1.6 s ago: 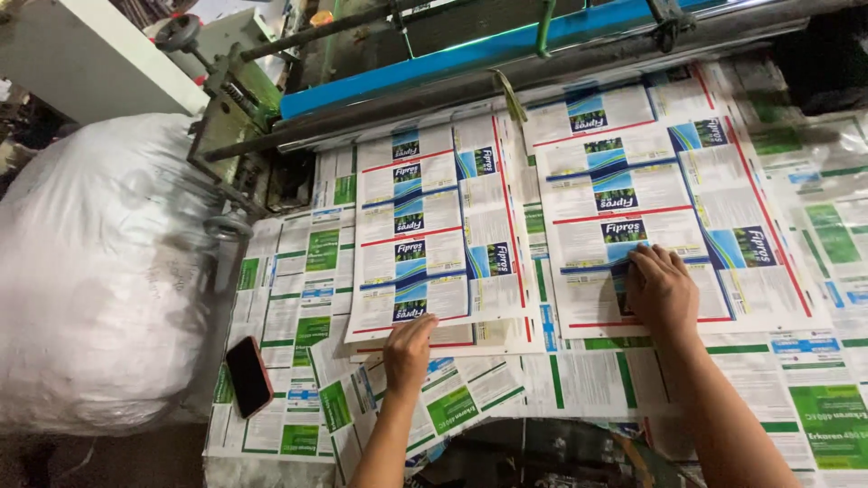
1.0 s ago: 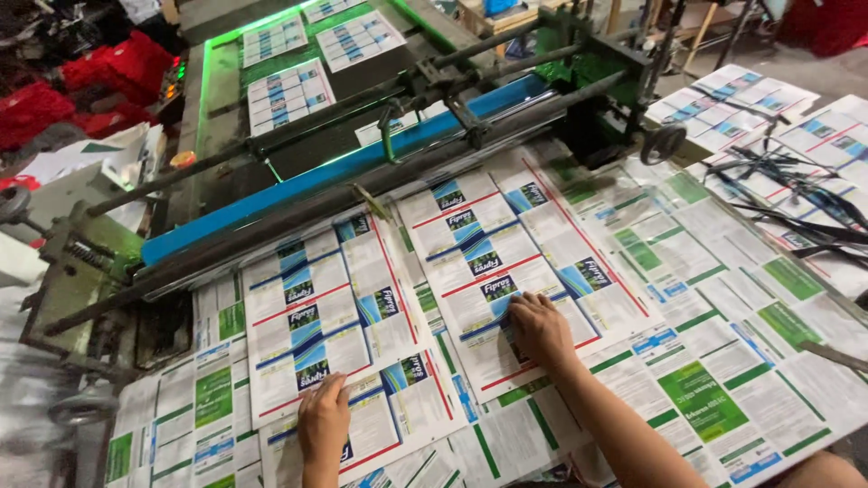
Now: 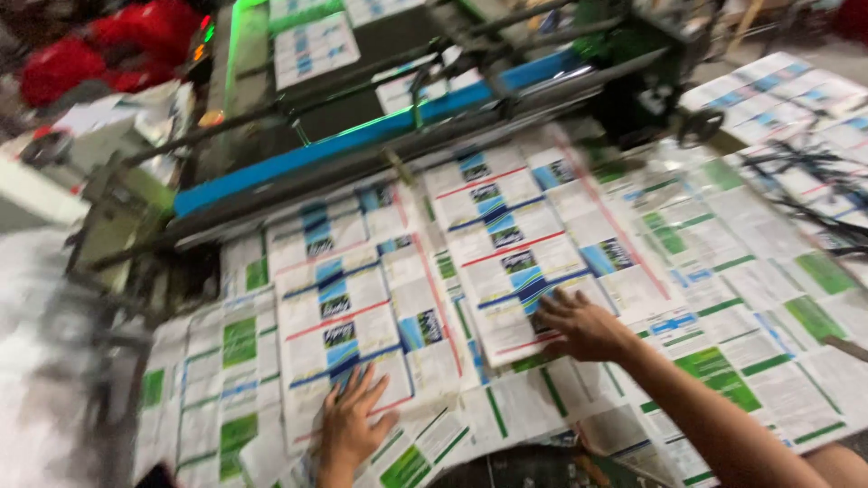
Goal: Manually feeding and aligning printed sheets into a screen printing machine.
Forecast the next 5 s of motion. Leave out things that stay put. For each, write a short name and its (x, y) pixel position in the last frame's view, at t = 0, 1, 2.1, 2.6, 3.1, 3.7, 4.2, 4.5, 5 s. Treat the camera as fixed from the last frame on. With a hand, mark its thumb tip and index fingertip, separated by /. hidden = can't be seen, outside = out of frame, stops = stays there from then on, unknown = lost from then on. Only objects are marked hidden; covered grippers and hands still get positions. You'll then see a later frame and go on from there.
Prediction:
Fipros printed sheet: (542, 247) (529, 236) (424, 91) stops
Fipros printed sheet: (364, 332) (364, 332) (362, 304) (365, 302) (354, 280) (319, 129) stops
left hand: (395, 413)/(387, 375) (399, 412)/(386, 387) (374, 395)/(373, 392) (370, 416)/(377, 403) (353, 385)/(363, 373) (384, 406)/(378, 382) (402, 424)/(389, 396) stops
right hand: (547, 351)/(530, 311) (567, 334)/(543, 322) (540, 292)/(540, 273) (538, 297)/(538, 279) (542, 301)/(542, 280) (536, 297)/(539, 278) (557, 363)/(545, 325) (561, 364)/(548, 330) (564, 351)/(554, 337)

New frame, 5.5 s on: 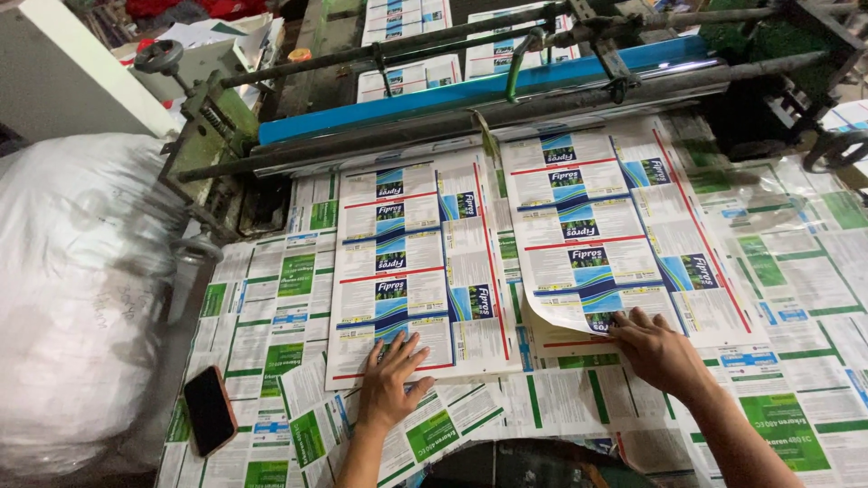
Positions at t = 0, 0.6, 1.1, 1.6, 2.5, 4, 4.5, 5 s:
Fipros printed sheet: (617, 228) (612, 236) (623, 229) (613, 228) (531, 53) stops
Fipros printed sheet: (418, 268) (418, 268) (418, 268) (418, 268) (417, 270) (431, 235) (437, 192) (437, 192)
left hand: (435, 377)/(427, 352) (436, 379)/(427, 354) (434, 377)/(427, 354) (434, 376)/(428, 351) (418, 376)/(422, 359) (402, 334)/(410, 326) (430, 325)/(426, 310) (433, 380)/(421, 356)
right hand: (622, 348)/(610, 332) (626, 344)/(617, 334) (646, 325)/(625, 320) (638, 339)/(614, 323) (623, 300)/(607, 269) (613, 290)/(613, 277) (611, 288)/(611, 274) (609, 356)/(609, 320)

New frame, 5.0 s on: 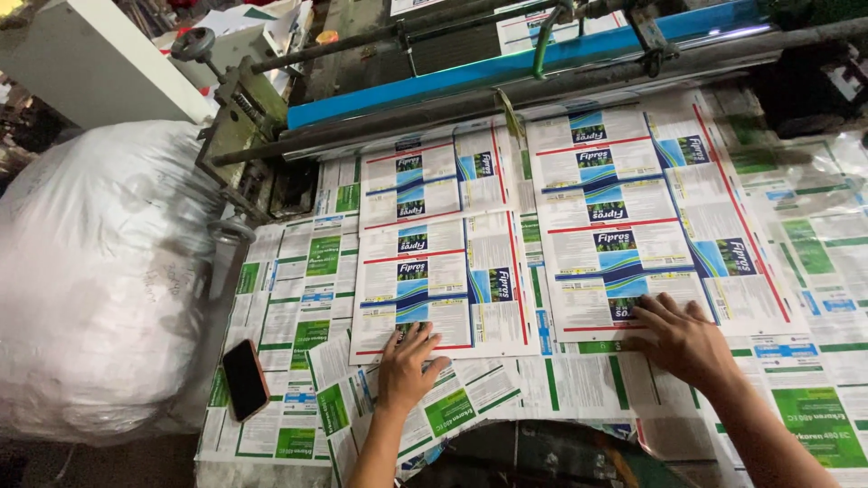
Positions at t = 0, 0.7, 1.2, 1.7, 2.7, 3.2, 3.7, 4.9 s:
Fipros printed sheet: (644, 224) (635, 227) (632, 220) (634, 219) (631, 189) (616, 157) (616, 157) hidden
Fipros printed sheet: (437, 285) (447, 253) (429, 241) (432, 231) (445, 224) (453, 225) (444, 228) (431, 176)
left hand: (449, 360)/(439, 337) (436, 342)/(434, 339) (437, 343)/(434, 339) (438, 343)/(435, 340) (439, 343)/(436, 338) (429, 331)/(424, 335) (419, 357)/(431, 352) (446, 301)/(443, 285)
right hand: (631, 346)/(633, 309) (624, 343)/(602, 306) (618, 327)/(606, 319) (651, 320)/(643, 318) (624, 292)/(613, 266) (628, 282)/(624, 255) (627, 278)/(628, 260) (620, 272)/(622, 261)

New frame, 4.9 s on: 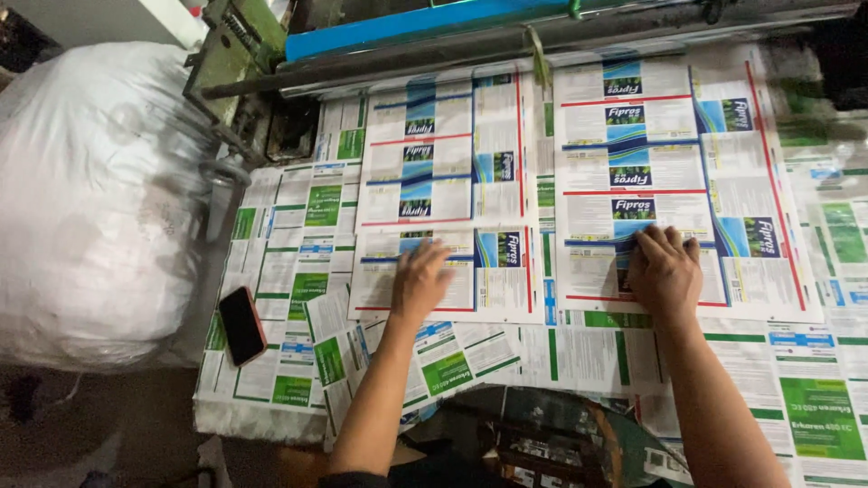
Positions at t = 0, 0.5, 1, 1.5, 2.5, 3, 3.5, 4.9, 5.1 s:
Fipros printed sheet: (667, 187) (667, 187) (667, 187) (663, 247) (653, 242) (657, 219) (650, 210) (662, 110) (662, 110)
Fipros printed sheet: (448, 274) (448, 274) (440, 237) (444, 206) (442, 204) (442, 206) (439, 198) (478, 195) (464, 195)
left hand: (447, 267)/(446, 250) (466, 324)/(456, 282) (452, 300)/(452, 291) (445, 295)/(442, 281) (446, 299)/(441, 287) (444, 299)/(442, 298) (446, 302)/(439, 306) (442, 296)/(437, 288) (430, 283)/(425, 286)
right hand: (637, 245)/(640, 234) (638, 247)/(638, 231) (634, 252)/(638, 234) (614, 399)/(628, 324) (666, 379)/(643, 360) (690, 348)/(664, 324) (661, 363)/(626, 333) (623, 261)/(621, 238) (623, 257)/(621, 240)

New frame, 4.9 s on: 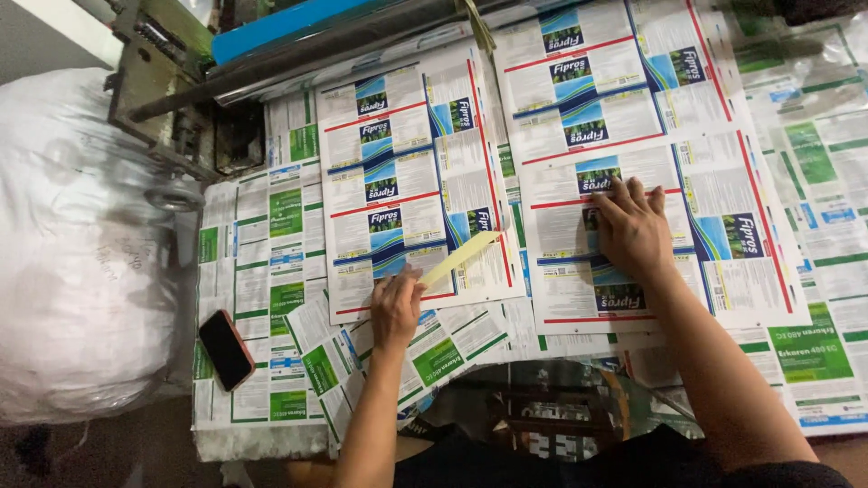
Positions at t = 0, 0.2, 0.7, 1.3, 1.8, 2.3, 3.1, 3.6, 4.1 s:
Fipros printed sheet: (411, 183) (389, 189) (371, 184) (370, 125) stops
Fipros printed sheet: (651, 233) (651, 233) (651, 233) (651, 233) (655, 232) (644, 215) (634, 172) (644, 139) (634, 115)
Fipros printed sheet: hidden (420, 298) (420, 298) (420, 298) (420, 298) (420, 298) (406, 189) stops
left hand: (423, 281)/(418, 274) (409, 271)/(405, 274) (409, 281)/(418, 269) (432, 266)/(423, 242) (444, 308)/(429, 280) (434, 300)/(427, 284) stops
right hand: (601, 217)/(596, 194) (600, 213)/(596, 195) (598, 208)/(595, 193) (598, 217)/(597, 200) (577, 374)/(591, 296) (694, 333)/(685, 324) (645, 305)/(623, 272) (636, 269)/(616, 242) (623, 250)/(606, 222)

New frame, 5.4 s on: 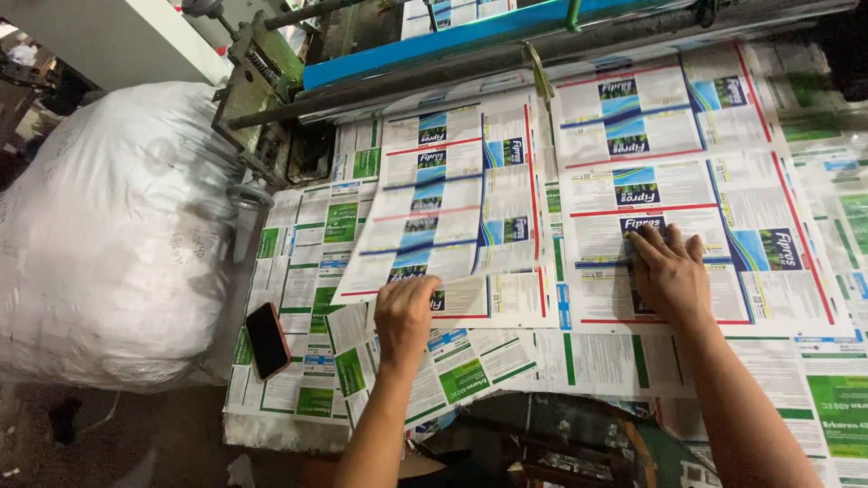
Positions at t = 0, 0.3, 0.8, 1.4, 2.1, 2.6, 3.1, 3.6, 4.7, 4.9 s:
Fipros printed sheet: (454, 197) (455, 211) (453, 183) (450, 135) (450, 135) (450, 135) (450, 135) (450, 135) hidden hidden
Fipros printed sheet: (685, 244) (685, 244) (685, 244) (685, 244) (664, 236) (646, 239) (660, 204) (662, 177) (630, 127) (630, 127)
stack of Fipros printed sheets: (481, 298) (481, 298) (481, 298) (481, 298) (481, 298) (481, 298) (481, 298) (481, 298) (481, 298) (395, 218)
left hand: (432, 283)/(434, 283) (440, 323)/(453, 316) (440, 284)/(451, 279) (480, 316)/(469, 285) (464, 323)/(462, 303) (464, 324)/(463, 306) (466, 325)/(462, 305) (465, 326)/(461, 304) (391, 315)/(358, 296) (389, 325)/(347, 305)
right hand: (635, 256)/(633, 234) (632, 259)/(633, 234) (631, 257)/(634, 232) (632, 258)/(636, 233) (608, 375)/(636, 298) (754, 372)/(727, 346) (654, 333)/(636, 303) (650, 301)/(632, 272) (575, 317)/(586, 300) (561, 318)/(578, 296)

